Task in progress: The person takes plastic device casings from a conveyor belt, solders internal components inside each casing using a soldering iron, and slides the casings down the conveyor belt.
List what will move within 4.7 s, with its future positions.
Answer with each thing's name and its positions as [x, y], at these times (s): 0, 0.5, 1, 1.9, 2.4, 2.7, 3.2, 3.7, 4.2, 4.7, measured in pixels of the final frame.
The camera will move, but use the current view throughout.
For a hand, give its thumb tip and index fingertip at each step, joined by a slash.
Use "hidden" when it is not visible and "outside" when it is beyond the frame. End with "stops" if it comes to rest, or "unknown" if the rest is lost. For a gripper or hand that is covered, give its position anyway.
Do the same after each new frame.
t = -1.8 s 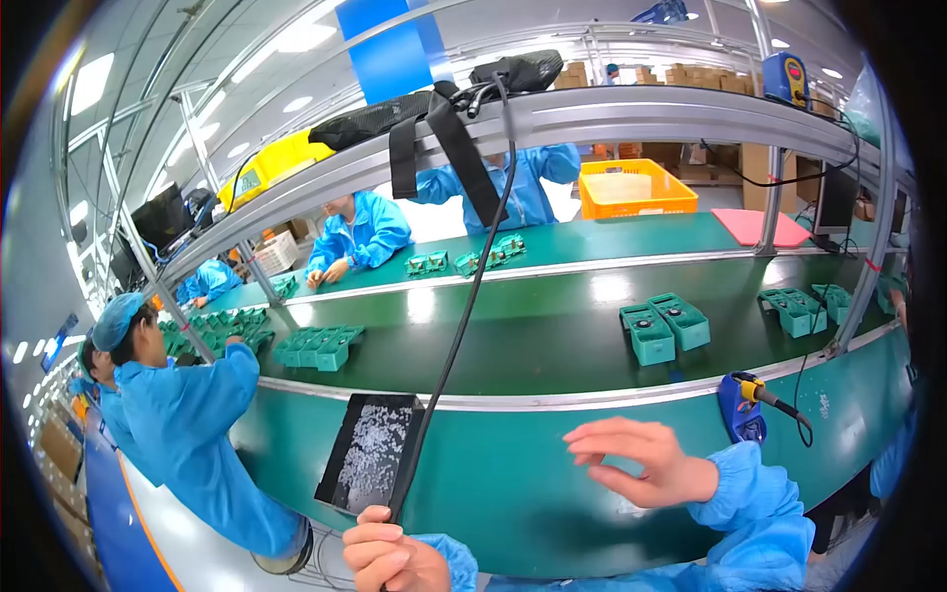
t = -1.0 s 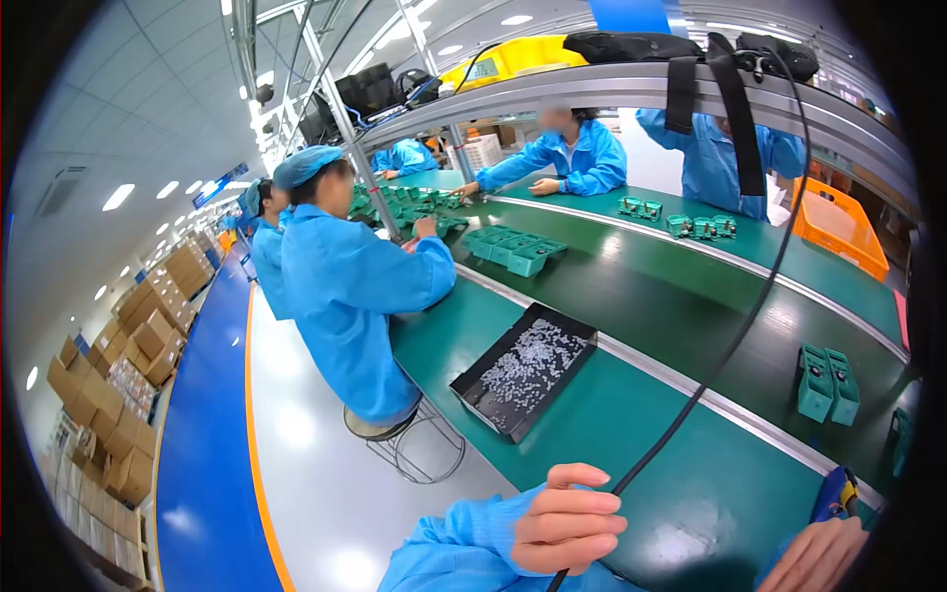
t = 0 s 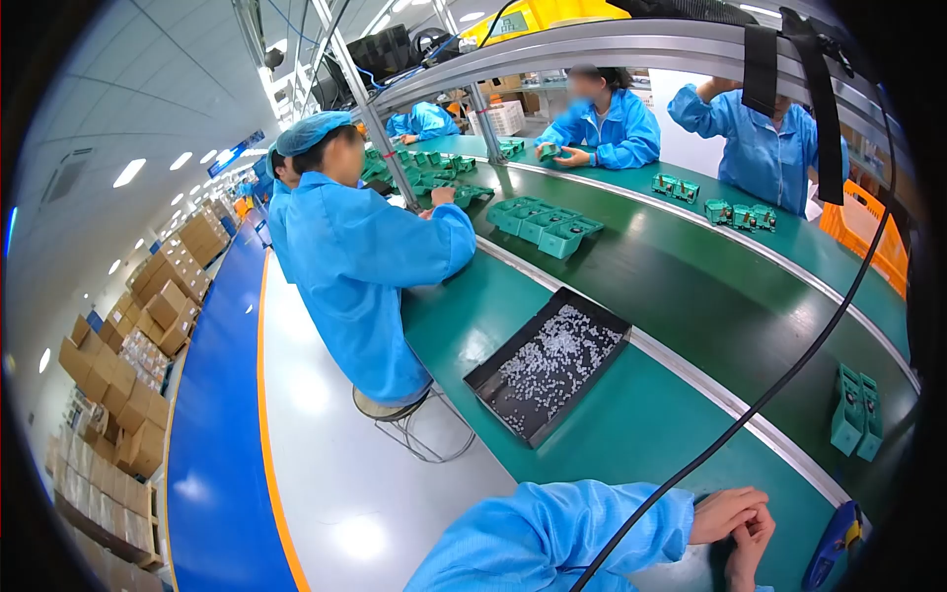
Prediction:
left hand: [746, 516]/[763, 500] [737, 516]/[750, 506] [735, 519]/[738, 515] [727, 515]/[736, 510] [724, 515]/[736, 509] [720, 512]/[731, 507] [717, 513]/[729, 508] stops
right hand: [737, 521]/[741, 509] [720, 530]/[727, 519] [721, 531]/[725, 521] [717, 527]/[722, 516] [718, 527]/[720, 515] [711, 525]/[714, 513] [710, 526]/[713, 513] [709, 524]/[712, 511] stops

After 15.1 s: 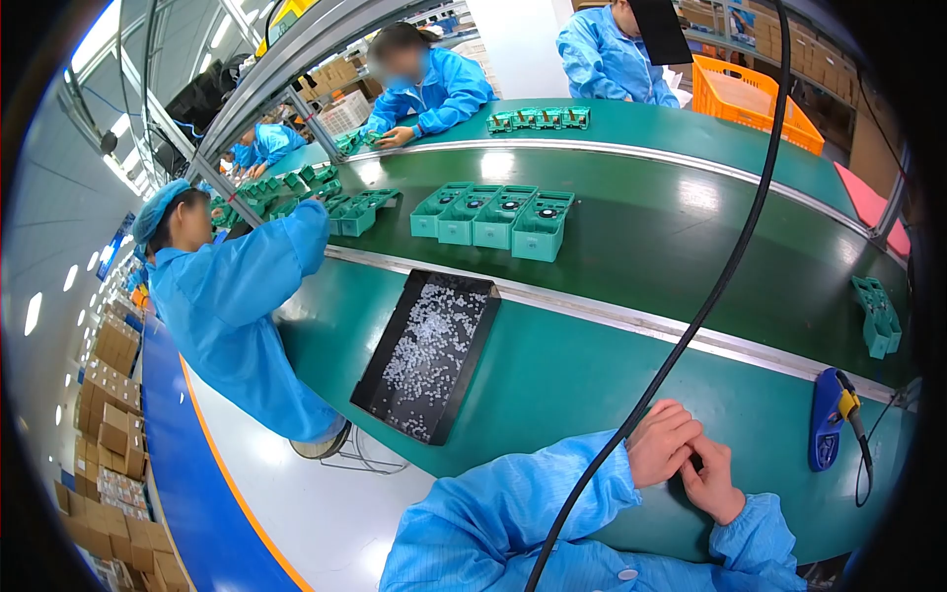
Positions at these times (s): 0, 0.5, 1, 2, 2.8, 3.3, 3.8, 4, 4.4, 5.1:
pair of green plastic casings: [525, 221] [525, 221] [525, 221] [562, 223] [564, 230] [667, 349] [723, 404] [724, 401] [717, 394] [719, 392]
soldering iron: [858, 426] [858, 426] [858, 426] [858, 426] [864, 429] [871, 471] [795, 461] [779, 460] [768, 447] [767, 446]
left hand: [685, 445]/[697, 431] [685, 446]/[698, 431] [685, 446]/[701, 428] [570, 286]/[567, 232] [576, 276]/[559, 248] [637, 420]/[631, 381] [676, 489]/[679, 444] [677, 487]/[689, 447] stops
right hand: [684, 459]/[680, 446] [683, 459]/[679, 446] [683, 459]/[679, 442] [848, 453]/[863, 437] [867, 434]/[869, 419] [865, 470]/[878, 449] [772, 460]/[776, 445] [748, 452]/[752, 442] [739, 440]/[743, 433] [737, 438]/[741, 430]

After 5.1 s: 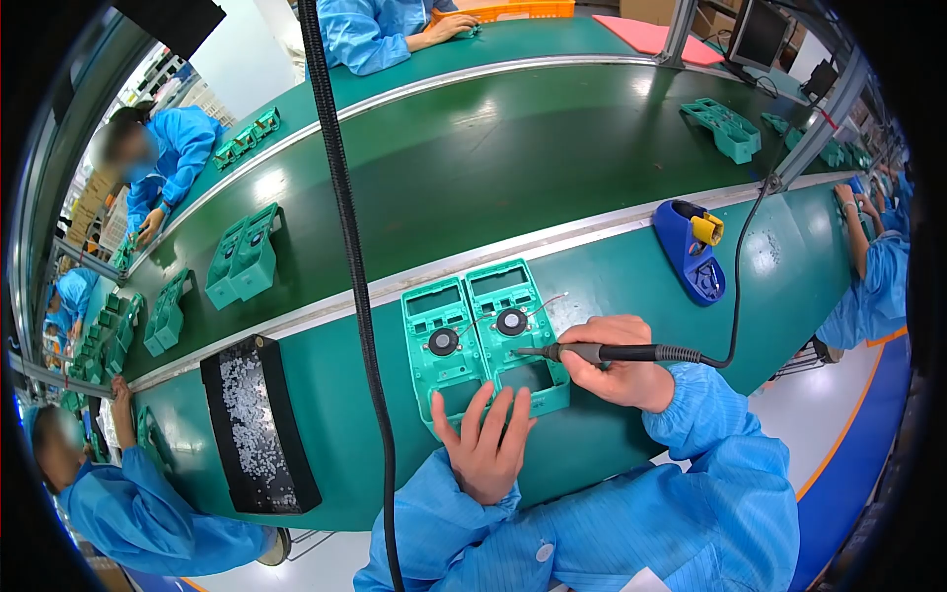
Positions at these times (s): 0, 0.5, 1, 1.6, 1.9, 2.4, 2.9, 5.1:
soldering iron: [605, 352] [606, 352] [610, 360] [601, 366] [601, 370] [619, 343] [546, 371] [514, 395]
right hand: [566, 356]/[565, 346] [566, 357]/[566, 344] [572, 364]/[570, 351] [564, 367]/[566, 357] [564, 367]/[565, 359] [583, 350]/[583, 337] [501, 379]/[498, 368] [479, 398]/[476, 385]

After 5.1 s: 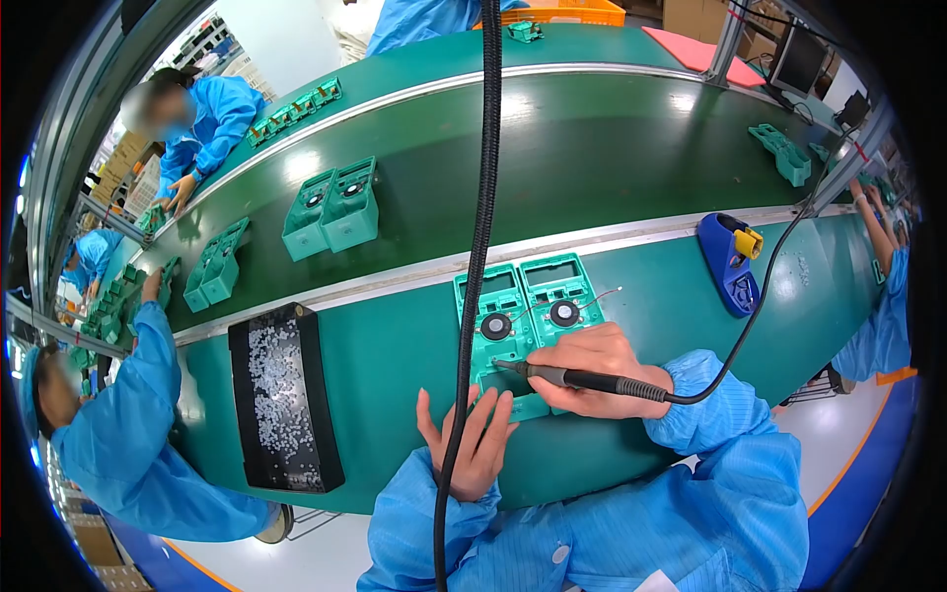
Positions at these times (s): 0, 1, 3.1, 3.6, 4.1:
pair of green plastic casings: [533, 334] [535, 332] [560, 338] hidden hidden
soldering iron: [574, 379] [583, 372] [706, 325] hidden hidden
left hand: [512, 426]/[505, 398] [510, 425]/[506, 398] [553, 409]/[546, 375] unknown
right hand: [539, 380]/[539, 367] [545, 373]/[544, 360] [685, 322]/[699, 292] unknown

